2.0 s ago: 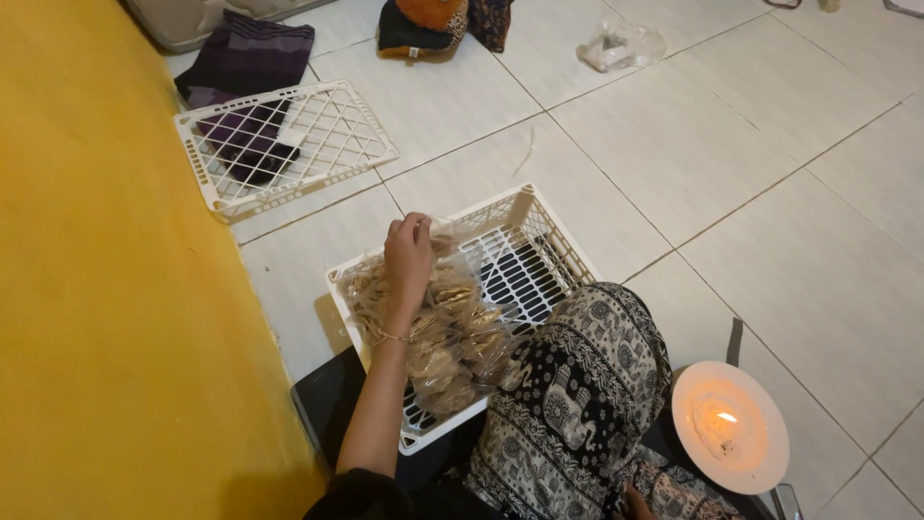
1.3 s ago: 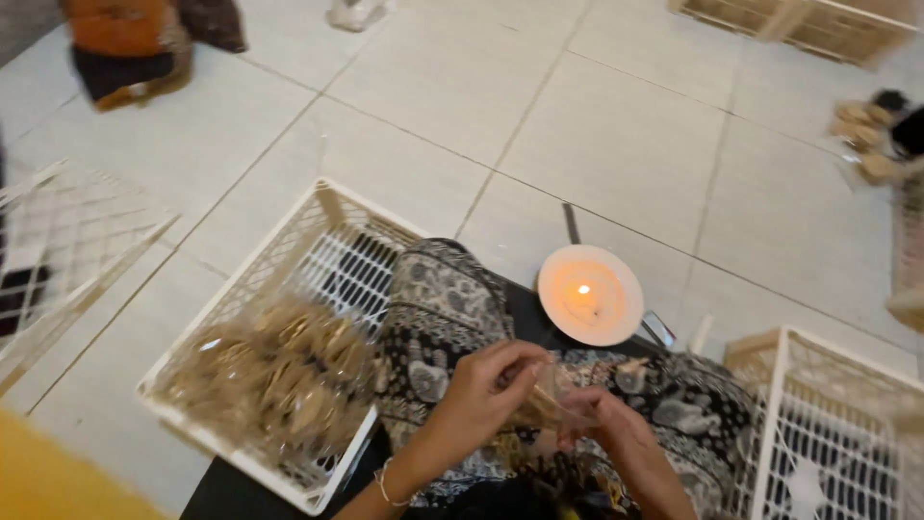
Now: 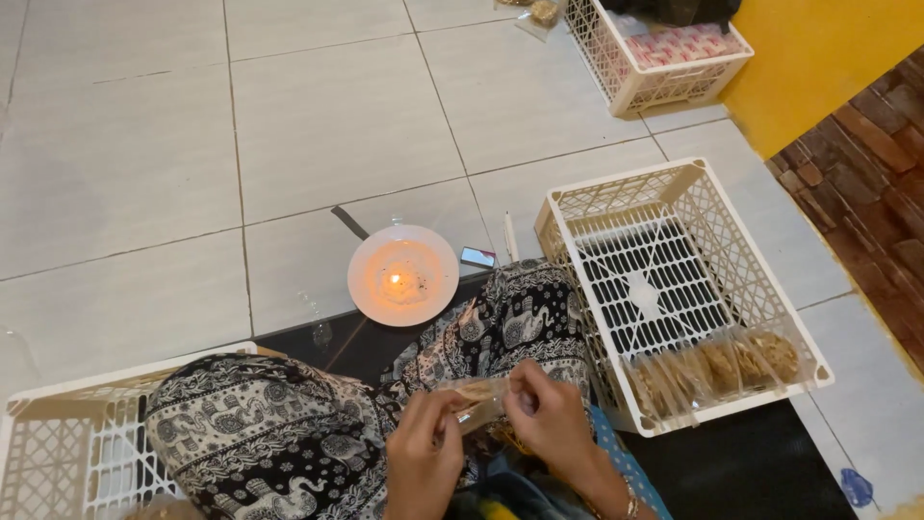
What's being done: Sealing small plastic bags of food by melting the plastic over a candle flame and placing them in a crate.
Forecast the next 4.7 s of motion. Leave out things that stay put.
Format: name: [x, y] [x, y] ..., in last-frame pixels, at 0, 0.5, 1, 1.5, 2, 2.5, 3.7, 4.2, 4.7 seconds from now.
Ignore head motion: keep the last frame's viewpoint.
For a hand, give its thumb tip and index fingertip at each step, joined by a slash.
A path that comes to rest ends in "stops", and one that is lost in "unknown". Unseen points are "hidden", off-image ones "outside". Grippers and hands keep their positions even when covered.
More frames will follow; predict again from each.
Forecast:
clear plastic bag of crackers: [478, 403] [479, 422] [489, 418] [495, 405] [491, 396] [489, 396] [451, 385] [450, 359] [418, 345]
left hand: [444, 415]/[461, 405] [487, 457]/[459, 391] [487, 437]/[482, 393] [482, 446]/[470, 387] [477, 434]/[469, 385] [475, 429]/[469, 384] [419, 405]/[452, 380] [417, 363]/[437, 339] [405, 338]/[395, 301]
right hand: [510, 395]/[507, 394] [502, 398]/[511, 402] [504, 393]/[516, 401] [541, 373]/[539, 372] [516, 391]/[506, 366] [507, 367]/[506, 367] [480, 420]/[462, 360] [439, 405]/[438, 325] [421, 412]/[428, 308]

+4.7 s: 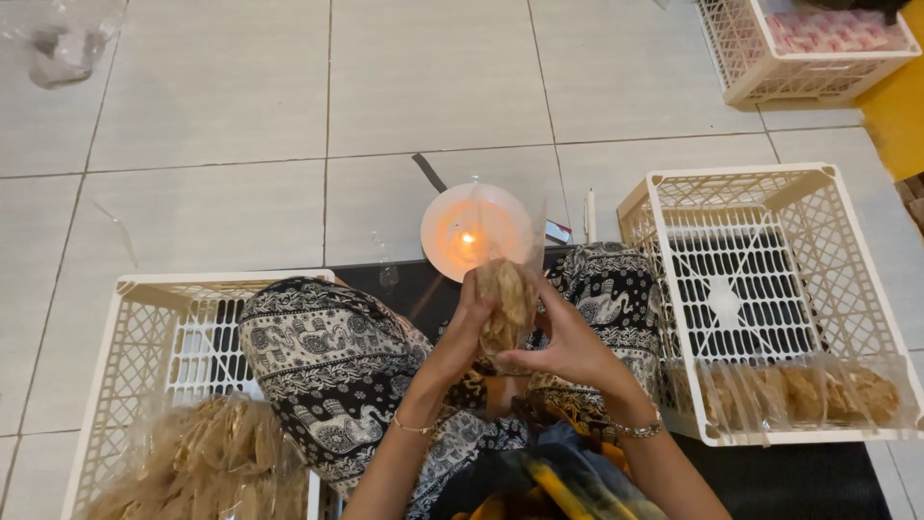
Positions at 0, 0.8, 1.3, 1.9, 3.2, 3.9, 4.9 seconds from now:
clear plastic bag of crackers: [505, 299] [485, 291] [492, 289] [481, 307] [479, 317] [498, 314] [495, 301]
left hand: [508, 289]/[487, 251] [488, 294]/[464, 265] [473, 295]/[472, 263] [478, 302]/[467, 268] [488, 310]/[457, 270] [490, 319]/[490, 275] [517, 322]/[487, 271]
right hand: [496, 364]/[516, 265] [513, 300]/[503, 281] [470, 339]/[503, 266] [482, 366]/[500, 274] [480, 365]/[484, 283] [488, 352]/[488, 297] [482, 354]/[507, 286]

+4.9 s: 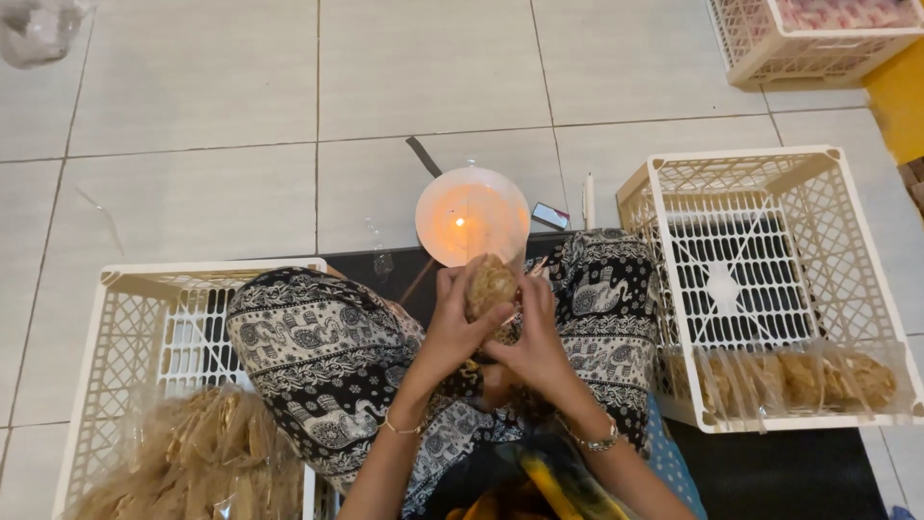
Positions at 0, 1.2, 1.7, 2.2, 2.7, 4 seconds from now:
clear plastic bag of crackers: [492, 289] [518, 306] [522, 307] [527, 313] [525, 320] [507, 302]
left hand: [515, 310]/[484, 257] [501, 306]/[514, 271] [532, 356]/[515, 288] [531, 356]/[502, 320] [532, 353]/[516, 309] [532, 340]/[505, 290]
right hand: [479, 342]/[505, 273] [513, 349]/[516, 283] [527, 349]/[524, 275] [523, 382]/[524, 277] [513, 351]/[519, 275] [529, 313]/[547, 259]

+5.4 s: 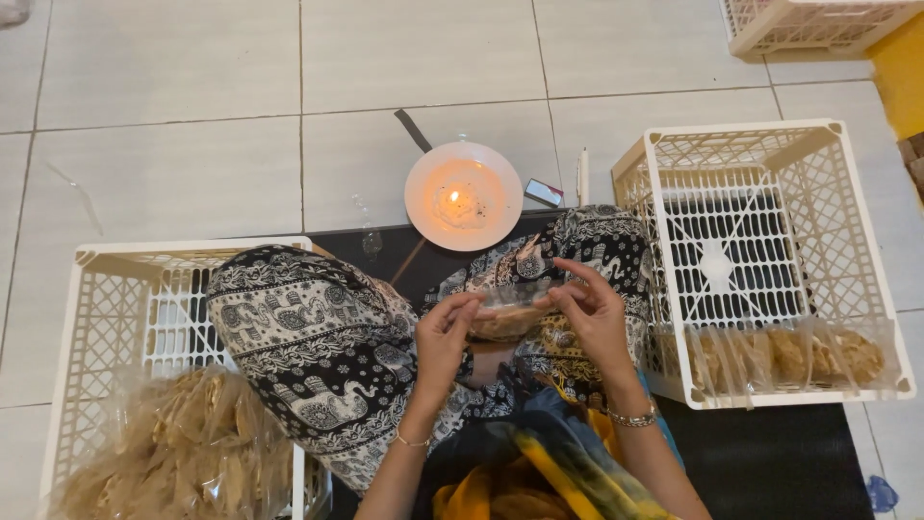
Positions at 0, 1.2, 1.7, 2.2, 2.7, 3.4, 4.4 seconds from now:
left hand: [476, 304]/[484, 298] [467, 305]/[471, 300] [476, 301]/[477, 288] [509, 303]/[506, 304] [506, 298]/[503, 305] [512, 295]/[514, 303] [512, 298]/[512, 300]
right hand: [553, 293]/[554, 262] [536, 300]/[532, 291] [528, 302]/[521, 296] [527, 303]/[521, 296] [524, 299]/[520, 293] [551, 281]/[524, 284] [527, 292]/[517, 292]

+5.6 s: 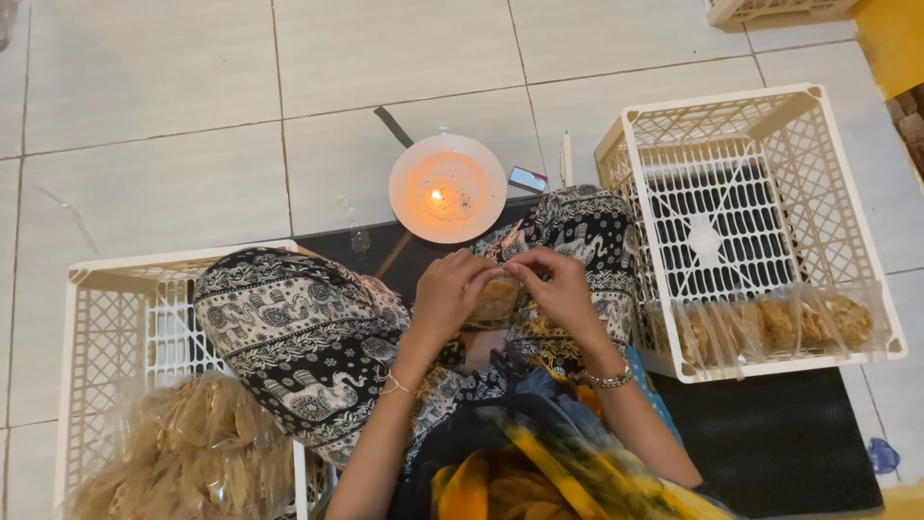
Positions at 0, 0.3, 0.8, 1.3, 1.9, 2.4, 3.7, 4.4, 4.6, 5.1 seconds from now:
left hand: [497, 272]/[498, 272] [495, 271]/[494, 272] [490, 269]/[492, 274] [495, 270]/[494, 276] [499, 267]/[497, 274] [498, 268]/[500, 276] [468, 273]/[475, 274] [462, 270]/[469, 275] [461, 270]/[466, 275] [446, 274]/[450, 279]
right hand: [510, 266]/[502, 263] [512, 263]/[504, 261] [524, 253]/[506, 259] [508, 264]/[499, 268] [511, 261]/[500, 268] stops

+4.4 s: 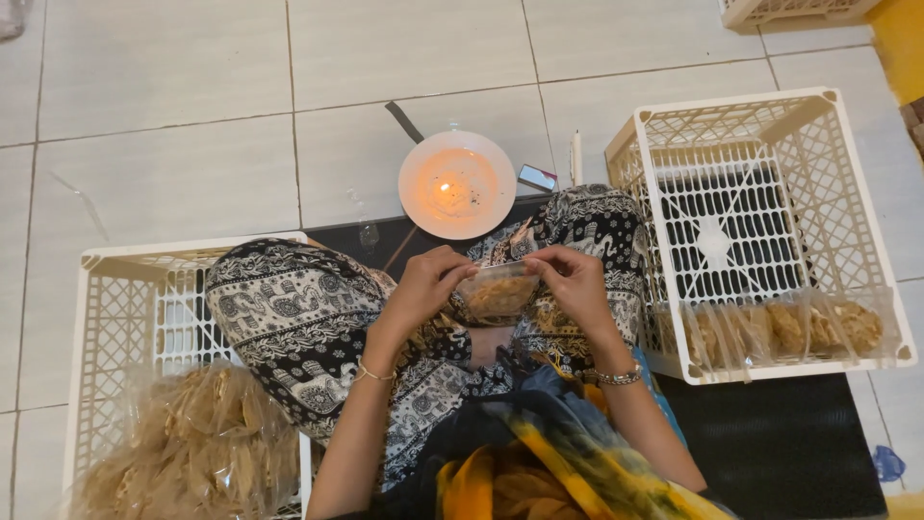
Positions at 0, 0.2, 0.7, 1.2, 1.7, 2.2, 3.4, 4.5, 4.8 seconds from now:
left hand: [472, 265]/[478, 270] [471, 265]/[476, 271] [455, 270]/[459, 274] [429, 247]/[428, 250] [509, 271]/[503, 272] [486, 275]/[485, 278] [454, 273]/[454, 286] [489, 280]/[490, 267] [500, 282]/[499, 282]
right hand: [531, 260]/[524, 258] [533, 261]/[524, 258] [527, 261]/[520, 259] [526, 261]/[519, 259] [520, 267]/[514, 264] [529, 266]/[519, 265] [532, 269]/[523, 265] [510, 275]/[503, 276] [513, 277]/[505, 277]

